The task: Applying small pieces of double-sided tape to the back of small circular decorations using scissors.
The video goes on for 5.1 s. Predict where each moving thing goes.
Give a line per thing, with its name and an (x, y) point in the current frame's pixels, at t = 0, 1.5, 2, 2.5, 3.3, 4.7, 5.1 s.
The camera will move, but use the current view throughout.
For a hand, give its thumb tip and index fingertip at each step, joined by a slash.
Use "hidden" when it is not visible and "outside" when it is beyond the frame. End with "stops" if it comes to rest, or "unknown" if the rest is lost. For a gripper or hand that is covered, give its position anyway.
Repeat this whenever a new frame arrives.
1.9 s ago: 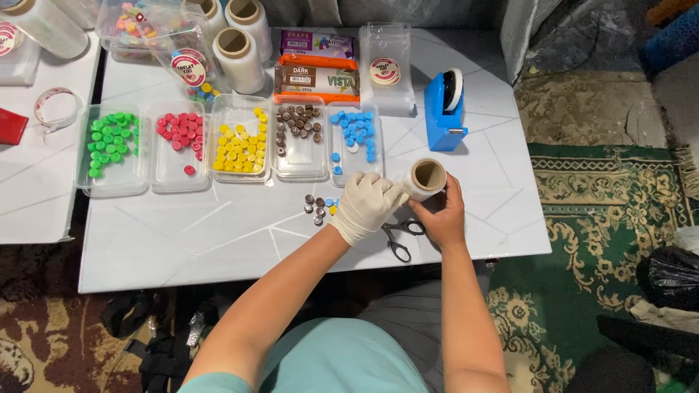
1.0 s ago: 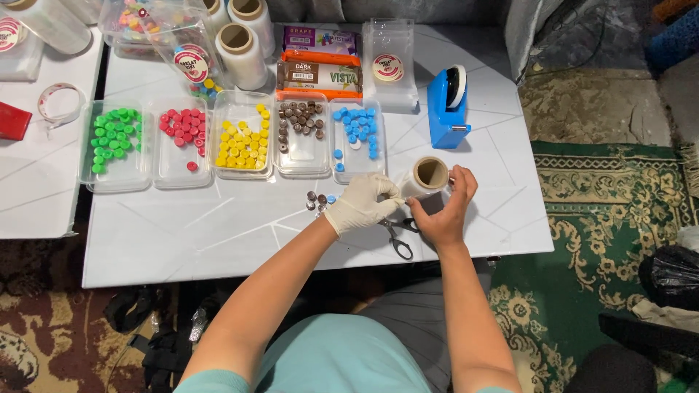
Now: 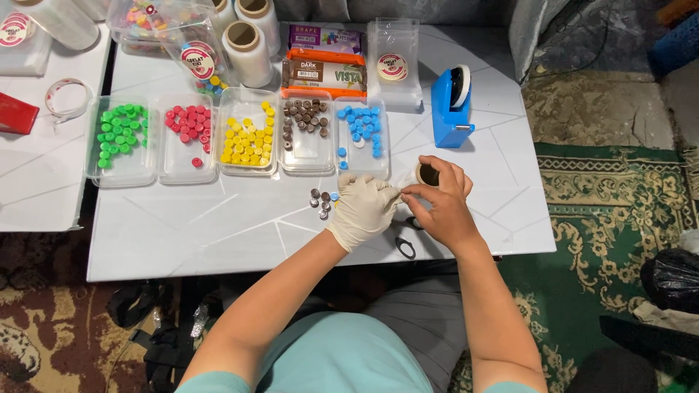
black-handled scissors: (404, 237) (406, 233) (449, 218) (430, 190) (399, 199) (362, 247) (341, 248)
left hand: (392, 198)/(392, 197) (391, 197)/(387, 197) (391, 200)/(387, 199) (390, 201)/(385, 201) (385, 201)/(382, 200) (304, 232)/(304, 226) (304, 234)/(304, 229)
right hand: (402, 194)/(405, 193) (425, 249)/(413, 229) (482, 227)/(465, 214) (453, 193)/(445, 200) (428, 207)/(423, 213) (375, 270)/(357, 243) (354, 264)/(339, 240)

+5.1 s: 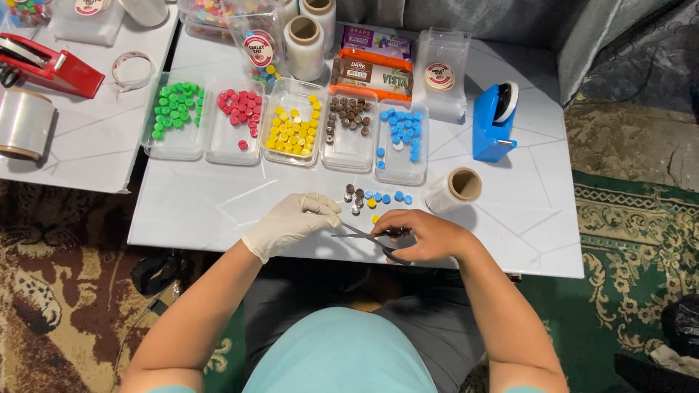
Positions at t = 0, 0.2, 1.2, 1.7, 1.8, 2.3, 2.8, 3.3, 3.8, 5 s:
black-handled scissors: (378, 242) (373, 238) (358, 229) (365, 228) (367, 228) (371, 227) (428, 241) (433, 229) (444, 230) (444, 230)
small piece of clear plastic film: (339, 228) (339, 229) (318, 209) (324, 215) (327, 218) (334, 219) (331, 215) (335, 207) (364, 225) (320, 200)
left hand: (341, 225)/(340, 220) (341, 224)/(340, 219) (319, 196)/(320, 193) (312, 200)/(312, 203) (316, 207)/(315, 212) (326, 213)/(326, 218) (321, 202)/(323, 203) (332, 194)/(334, 194) (360, 221)/(365, 224) (316, 172)/(316, 196)
right hand: (386, 260)/(373, 236) (382, 256)/(369, 234) (377, 242)/(365, 227) (384, 240)/(371, 226) (386, 242)/(373, 228) (390, 240)/(377, 225) (443, 256)/(434, 240) (455, 244)/(441, 231) (386, 237)/(390, 206) (400, 217)/(398, 214)

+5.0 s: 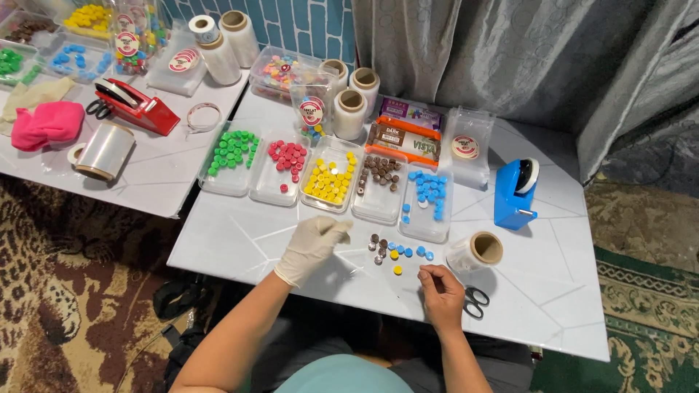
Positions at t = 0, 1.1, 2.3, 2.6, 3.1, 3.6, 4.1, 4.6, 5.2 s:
small round yellow piece: hidden hidden (387, 283) (388, 282) (391, 284) (386, 291) (387, 297) stops
small piece of clear plastic film: (349, 247) (356, 270) stops
left hand: (350, 221)/(347, 243) (324, 166)/(329, 166) (387, 282)/(387, 283) (391, 280)/(389, 287) (404, 300)/(403, 283) (393, 287)/(393, 290) (394, 290)/(390, 298) (390, 291)/(389, 304) (385, 293)/(386, 300)
right hand: (422, 273)/(420, 270) (426, 265)/(423, 267) (394, 284)/(391, 283) (391, 285)/(392, 281) (392, 286)/(395, 281) (392, 289)/(389, 287) (395, 290)/(390, 294) (395, 297)/(392, 294) (394, 303)/(395, 294)

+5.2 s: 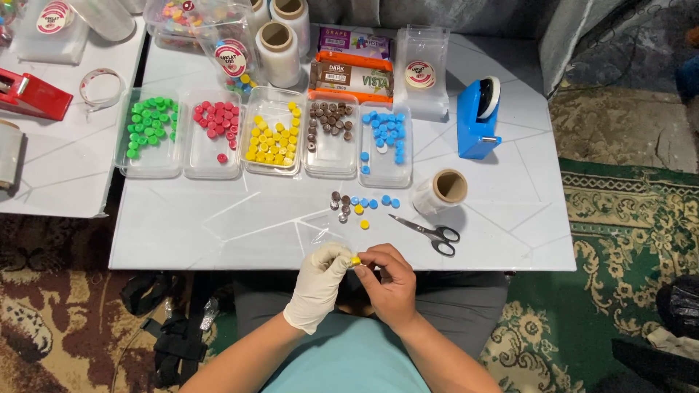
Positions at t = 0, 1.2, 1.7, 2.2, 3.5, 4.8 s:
left hand: (349, 255)/(352, 261) (356, 256)/(354, 255) (360, 257)/(357, 254) (356, 264)/(339, 241) (361, 258)/(358, 254) (362, 277)/(363, 262)

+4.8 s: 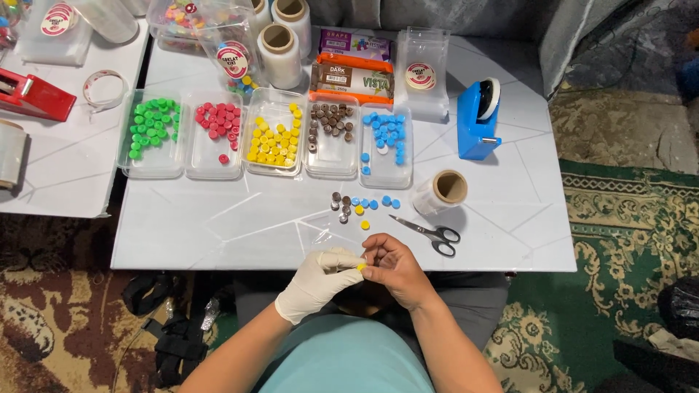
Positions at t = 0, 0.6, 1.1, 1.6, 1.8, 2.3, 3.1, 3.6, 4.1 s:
small round yellow piece: (360, 266) (349, 262) (351, 258) (355, 253) (356, 256) (358, 256) (359, 245) (359, 235) (341, 154)
left hand: (363, 276)/(364, 261) (355, 269)/(355, 270) (356, 263)/(356, 261) (368, 259)/(365, 254) (362, 262)/(362, 251) (370, 259)/(363, 250) (370, 247)/(365, 244) (366, 237)/(366, 233) (345, 155)/(348, 151)
right hand: (358, 273)/(364, 246) (356, 272)/(350, 261) (360, 257)/(354, 256) (366, 258)/(359, 257) (366, 259)/(359, 257) (365, 260)/(360, 259) (364, 254)/(359, 247) (359, 242)/(359, 240) (489, 161)/(490, 155)

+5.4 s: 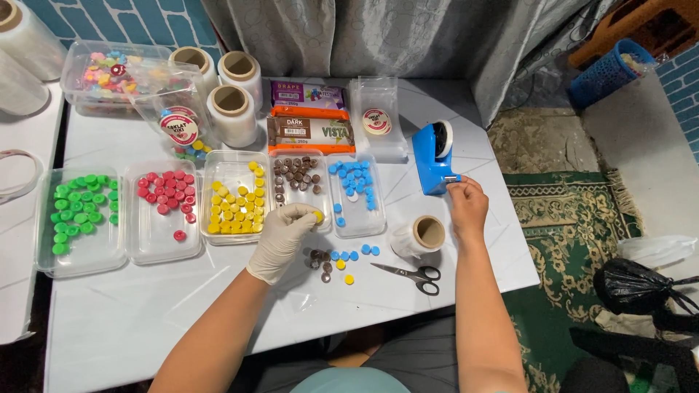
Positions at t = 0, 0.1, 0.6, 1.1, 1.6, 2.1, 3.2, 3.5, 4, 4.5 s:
small round yellow piece: (319, 216) (317, 215) (334, 231) (338, 242) (334, 243) (314, 216) (329, 238) (326, 242) (322, 238) (317, 238)
left hand: (323, 216)/(323, 211) (320, 214)/(322, 209) (337, 234)/(339, 227) (337, 241)/(336, 233) (331, 242)/(331, 236) (320, 219)/(313, 208) (343, 248)/(334, 224) (338, 256)/(327, 234) (337, 250)/(323, 233) (329, 254)/(319, 234)
right hand: (452, 187)/(448, 188) (447, 193)/(445, 193) (382, 246)/(378, 239) (350, 244)/(349, 243) (345, 247)/(343, 241) (323, 218)/(317, 211) (329, 236)/(339, 228) (328, 239)/(335, 231) (327, 234)/(336, 230) (324, 242)/(308, 229)

